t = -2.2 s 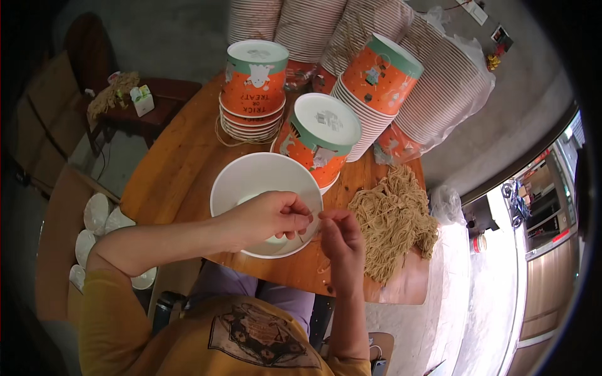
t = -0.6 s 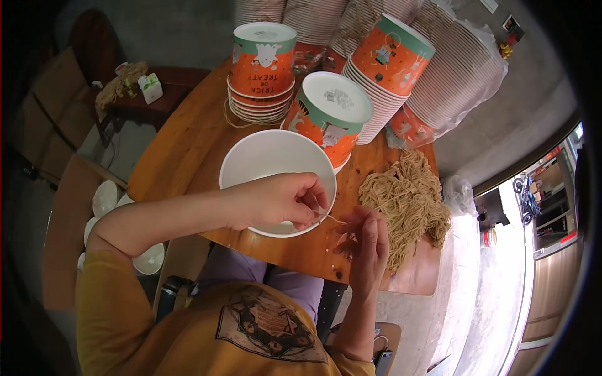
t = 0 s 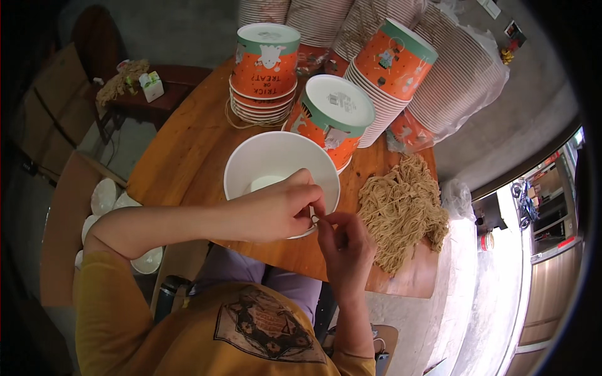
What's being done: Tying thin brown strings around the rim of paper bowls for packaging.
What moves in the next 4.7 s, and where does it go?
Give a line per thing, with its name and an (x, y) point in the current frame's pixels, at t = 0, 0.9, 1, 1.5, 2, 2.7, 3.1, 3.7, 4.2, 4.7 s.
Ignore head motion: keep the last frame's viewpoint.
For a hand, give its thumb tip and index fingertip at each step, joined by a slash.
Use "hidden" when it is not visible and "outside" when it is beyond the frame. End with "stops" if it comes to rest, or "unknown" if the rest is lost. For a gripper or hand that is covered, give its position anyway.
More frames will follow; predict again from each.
orange paper bowl with white interior: (281, 183) (281, 183) (281, 183) (281, 183) (281, 183) (281, 183) (281, 183) (295, 182) (295, 174) (291, 175)
thin brown string: (315, 219) (320, 220) (321, 220) (321, 218) (320, 223) (319, 229) (319, 229) (306, 221) (281, 187) (281, 190)
left hand: (308, 223)/(317, 212) (315, 223)/(323, 200) (316, 222)/(324, 196) (318, 223)/(328, 196) (311, 219)/(316, 212) (309, 223)/(310, 216) (314, 215)/(313, 207) (257, 229)/(269, 220) (275, 198)/(266, 197) (256, 219)/(256, 212)
right hand: (321, 224)/(328, 221) (323, 224)/(329, 225) (326, 222)/(331, 224) (324, 228)/(330, 217) (322, 230)/(330, 227) (315, 239)/(326, 232) (311, 241)/(321, 235) (324, 213)/(331, 209) (285, 189)/(292, 187) (292, 173)/(299, 174)

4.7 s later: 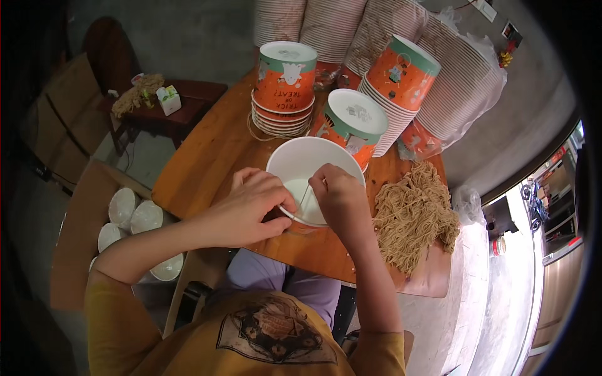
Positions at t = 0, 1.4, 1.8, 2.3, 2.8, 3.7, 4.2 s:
thin brown string: (306, 196) (296, 197) (294, 199) (291, 195) (292, 192) (296, 195) (296, 199)
left hand: (285, 221)/(284, 215) (293, 201)/(289, 199) (290, 203)/(287, 198) (284, 225)/(281, 213) (283, 222)/(281, 211) (287, 209)/(282, 204) (286, 225)/(288, 209)
right hand: (315, 180)/(321, 180) (300, 214)/(296, 208) (299, 208)/(296, 209) (302, 208)/(302, 206) (302, 206)/(304, 202) (306, 192)/(305, 189) (301, 188)/(310, 198)

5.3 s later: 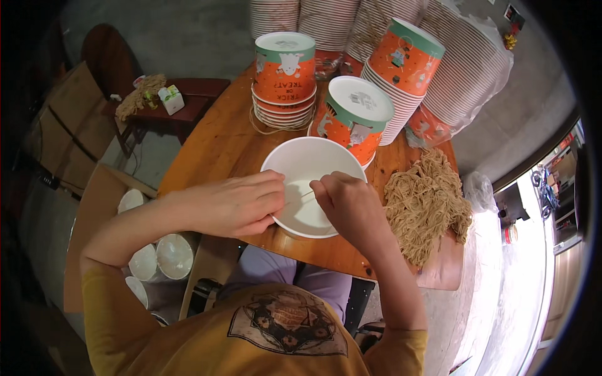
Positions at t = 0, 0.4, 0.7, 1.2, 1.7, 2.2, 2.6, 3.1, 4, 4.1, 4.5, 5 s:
orange paper bowl with white interior: (312, 187) (314, 183) (312, 183) (314, 183) (289, 173) (298, 177) (298, 177) (298, 177) (309, 194) stops
thin brown string: (305, 196) (300, 191) (303, 190) (304, 186) (340, 165) (318, 191) (328, 192) (320, 200) (330, 174) (328, 167) (329, 162) (334, 161)
left hand: (268, 221)/(274, 212) (263, 207)/(271, 198) (268, 203)/(265, 194) (271, 194)/(265, 191) (267, 132)/(276, 132) (356, 269)/(360, 236) (318, 271)/(316, 275) (296, 272)/(293, 262) (305, 209)/(317, 200) (299, 207)/(313, 198) (294, 205)/(308, 199) (307, 219)/(325, 205)
right hand: (315, 185)/(328, 195) (312, 192)/(324, 199) (317, 191)/(327, 194) (322, 188)/(327, 191) (426, 202)/(410, 219) (364, 242)/(343, 253) (337, 266)/(335, 254) (301, 272)/(304, 251) (330, 234)/(336, 230) (318, 232)/(324, 227) (312, 225)/(316, 222) (332, 225)/(338, 224)

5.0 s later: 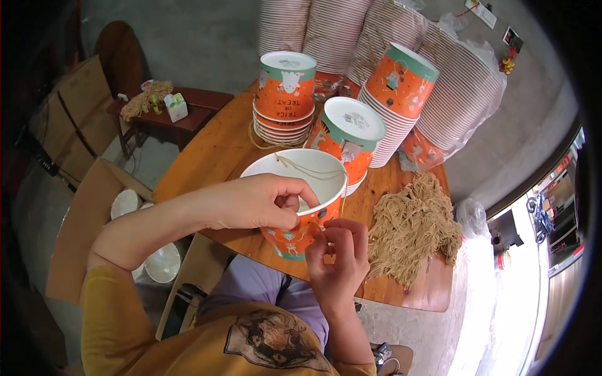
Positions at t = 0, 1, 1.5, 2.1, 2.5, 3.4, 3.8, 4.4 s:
thin brown string: (325, 174) (310, 183) (314, 189) (300, 179) (310, 186) (303, 186) stops
left hand: (294, 227)/(313, 216) (311, 228)/(306, 228) (319, 218)/(327, 208) (332, 214)/(335, 216) (331, 229)/(336, 225) (337, 225)/(342, 227) (342, 225)/(346, 228) (340, 222)/(343, 221)
right hand: (319, 236)/(324, 235) (315, 238)/(323, 235) (323, 223)/(330, 220) (340, 218)/(337, 209) (338, 204)/(334, 195) (329, 238)/(337, 231) (324, 237)/(330, 234) (342, 242)/(350, 235)

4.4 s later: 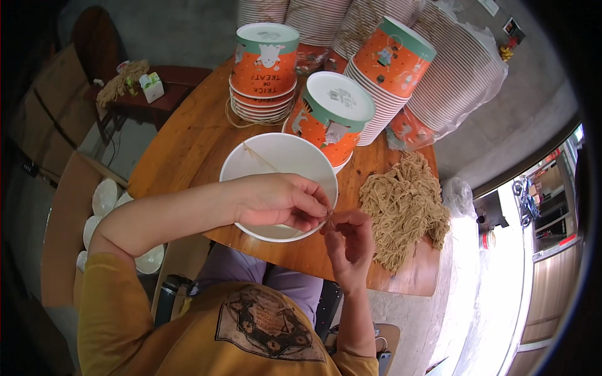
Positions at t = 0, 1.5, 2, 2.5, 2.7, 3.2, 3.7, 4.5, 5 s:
thin brown string: (278, 170) (283, 174) (287, 177) (283, 176) (287, 173) (292, 175) (282, 178) (282, 175) (278, 167)
left hand: (324, 211)/(327, 209) (325, 223)/(329, 220) (328, 225)/(332, 222) (331, 221)/(332, 221) (326, 222)/(328, 221) (314, 228)/(325, 217) (318, 224)/(331, 208) (319, 219)/(330, 201) (310, 204)/(328, 185)
right hand: (326, 231)/(334, 224) (332, 233)/(342, 214) (327, 236)/(334, 230) (323, 239)/(326, 229) (325, 243)/(324, 226) (336, 235)/(339, 215) (348, 230)/(348, 222) (332, 219)/(341, 212) (319, 211)/(326, 206)

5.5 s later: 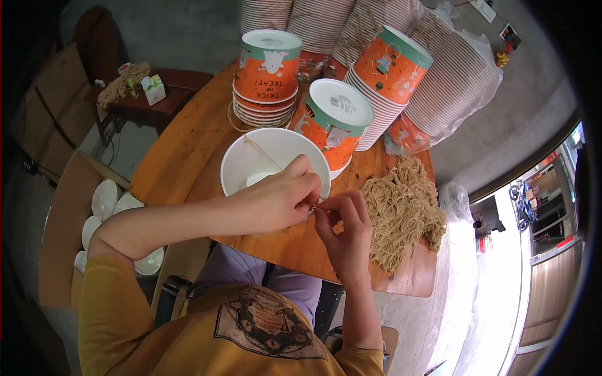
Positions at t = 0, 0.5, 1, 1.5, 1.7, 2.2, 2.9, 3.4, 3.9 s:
thin brown string: (278, 165) (281, 168) (281, 167) (281, 163) (281, 163) (284, 163) (288, 166) (290, 169) (294, 165)
left hand: (303, 209)/(309, 200) (306, 207)/(305, 199) (306, 205)/(306, 197) (314, 209)/(320, 187) (315, 208)/(322, 183) (319, 208)/(325, 180) (310, 207)/(312, 200) (311, 206)/(312, 202) (301, 202)/(309, 195)
right hand: (319, 212)/(326, 207) (316, 216)/(322, 210) (315, 216)/(321, 211) (323, 210)/(327, 209) (324, 210)/(329, 207) (328, 214)/(330, 206) (332, 211)/(333, 209) (314, 221)/(327, 205) (322, 223)/(330, 220)

